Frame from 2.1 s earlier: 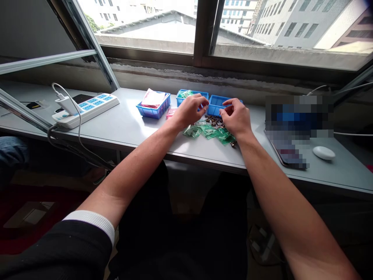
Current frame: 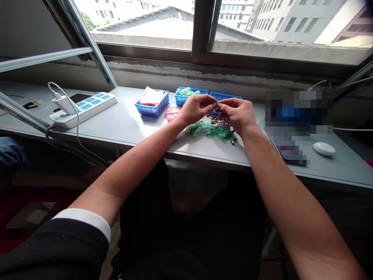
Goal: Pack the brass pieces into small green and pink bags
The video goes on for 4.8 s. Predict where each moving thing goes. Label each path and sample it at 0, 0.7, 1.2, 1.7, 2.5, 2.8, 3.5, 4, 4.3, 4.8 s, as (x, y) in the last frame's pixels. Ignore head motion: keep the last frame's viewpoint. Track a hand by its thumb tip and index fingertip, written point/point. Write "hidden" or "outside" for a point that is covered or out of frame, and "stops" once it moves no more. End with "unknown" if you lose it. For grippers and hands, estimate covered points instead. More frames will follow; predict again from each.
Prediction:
right hand: (215, 105)/(218, 104) (214, 108)/(217, 106) (213, 108)/(214, 104) (210, 111)/(215, 106) (214, 112)/(214, 109) (211, 113)/(215, 108) (212, 110)/(215, 107) (212, 112)/(212, 108) (213, 114)/(213, 108) (215, 112)/(215, 109)

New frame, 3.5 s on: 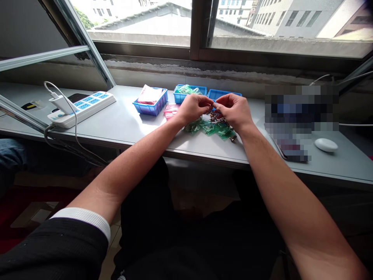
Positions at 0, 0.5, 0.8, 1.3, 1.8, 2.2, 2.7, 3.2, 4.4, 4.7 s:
left hand: (209, 110)/(215, 106) (212, 107)/(213, 105) (215, 108)/(215, 106) (208, 110)/(216, 105) (211, 106)/(214, 90) (221, 103)/(215, 106) (209, 109)/(214, 103) (212, 107)/(216, 96) (212, 106)/(213, 99) (212, 108)/(213, 103)

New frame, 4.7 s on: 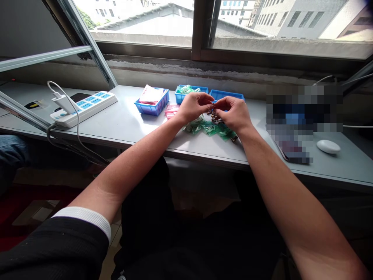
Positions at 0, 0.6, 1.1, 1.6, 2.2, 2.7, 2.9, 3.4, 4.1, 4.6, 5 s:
left hand: (214, 109)/(214, 103) (209, 104)/(214, 94) (215, 108)/(216, 106) (211, 108)/(215, 104) (202, 114)/(207, 112) (212, 107)/(213, 96) (213, 108)/(214, 93) (216, 107)/(213, 102) (214, 109)/(215, 102) (210, 109)/(216, 103) (209, 109)/(217, 96)
right hand: (212, 112)/(214, 108) (216, 108)/(214, 101) (216, 111)/(215, 108) (217, 108)/(217, 106) (222, 97)/(228, 101) (212, 108)/(213, 106) (213, 110)/(214, 107) (213, 110)/(214, 108) (214, 109)/(215, 107) (215, 108)/(216, 107) (215, 112)/(215, 106)

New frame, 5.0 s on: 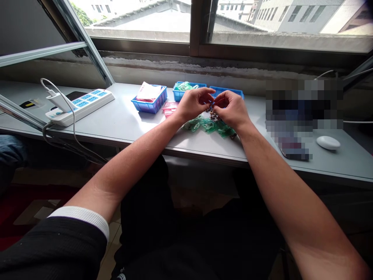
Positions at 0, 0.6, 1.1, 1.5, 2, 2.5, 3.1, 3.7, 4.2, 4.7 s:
small pink zip bag: hidden hidden (198, 95) (214, 93) (218, 87) (214, 95) (213, 94) (212, 85) (215, 84) (192, 72)
left hand: (208, 106)/(216, 93) (191, 105)/(190, 103) (200, 94)/(204, 92) (210, 91)/(209, 80) (207, 97)/(209, 90) (200, 95)/(209, 92) (204, 95)/(207, 92) (217, 99)/(214, 101) (208, 93)/(210, 89) (185, 77)/(181, 68)
right hand: (214, 109)/(214, 103) (228, 91)/(233, 90) (212, 97)/(217, 93) (213, 90)/(218, 94) (216, 92)/(221, 92) (222, 94)/(221, 96) (219, 97)/(219, 95) (214, 98)/(214, 97) (214, 96)/(221, 89) (219, 94)/(223, 92)

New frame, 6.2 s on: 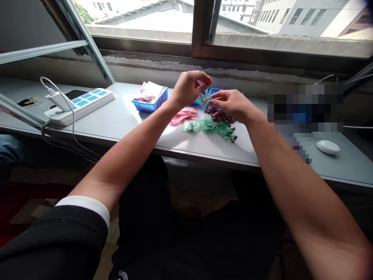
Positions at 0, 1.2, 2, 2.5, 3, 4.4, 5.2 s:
small green plastic bag: (204, 99) (213, 94) (212, 91) (213, 91) (214, 94) (211, 96) (209, 94)
left hand: (207, 88)/(213, 86) (206, 93)/(209, 92) (205, 94)/(206, 91) (208, 98)/(206, 88) (205, 94)/(207, 92) (204, 96)/(207, 92) (210, 91)/(206, 94)
right hand: (201, 103)/(208, 100) (215, 94)/(217, 94) (214, 96)/(217, 95) (214, 100)/(219, 91) (215, 94)/(218, 94) (216, 99)/(215, 96) (209, 94)/(215, 90)

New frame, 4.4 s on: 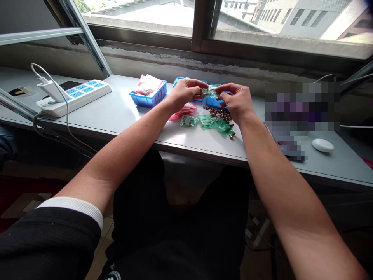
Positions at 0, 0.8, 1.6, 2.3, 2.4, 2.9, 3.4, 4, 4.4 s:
small green plastic bag: (210, 92) (208, 90) (210, 89) (209, 93) (209, 93) (210, 90) (210, 83) (209, 88) (211, 89)
left hand: (203, 91)/(206, 88) (209, 87)/(204, 90) (203, 91)/(205, 86) (214, 94)/(205, 98) (209, 94)/(204, 96) (206, 91)/(205, 86) (207, 89)/(207, 89) (206, 92)/(206, 83) (202, 91)/(205, 88)
right hand: (215, 95)/(214, 92) (208, 90)/(214, 85) (214, 93)/(214, 91) (208, 89)/(211, 85) (208, 88)/(213, 85) (210, 88)/(215, 89) (210, 88)/(213, 91) (209, 90)/(216, 88) (213, 90)/(216, 92)

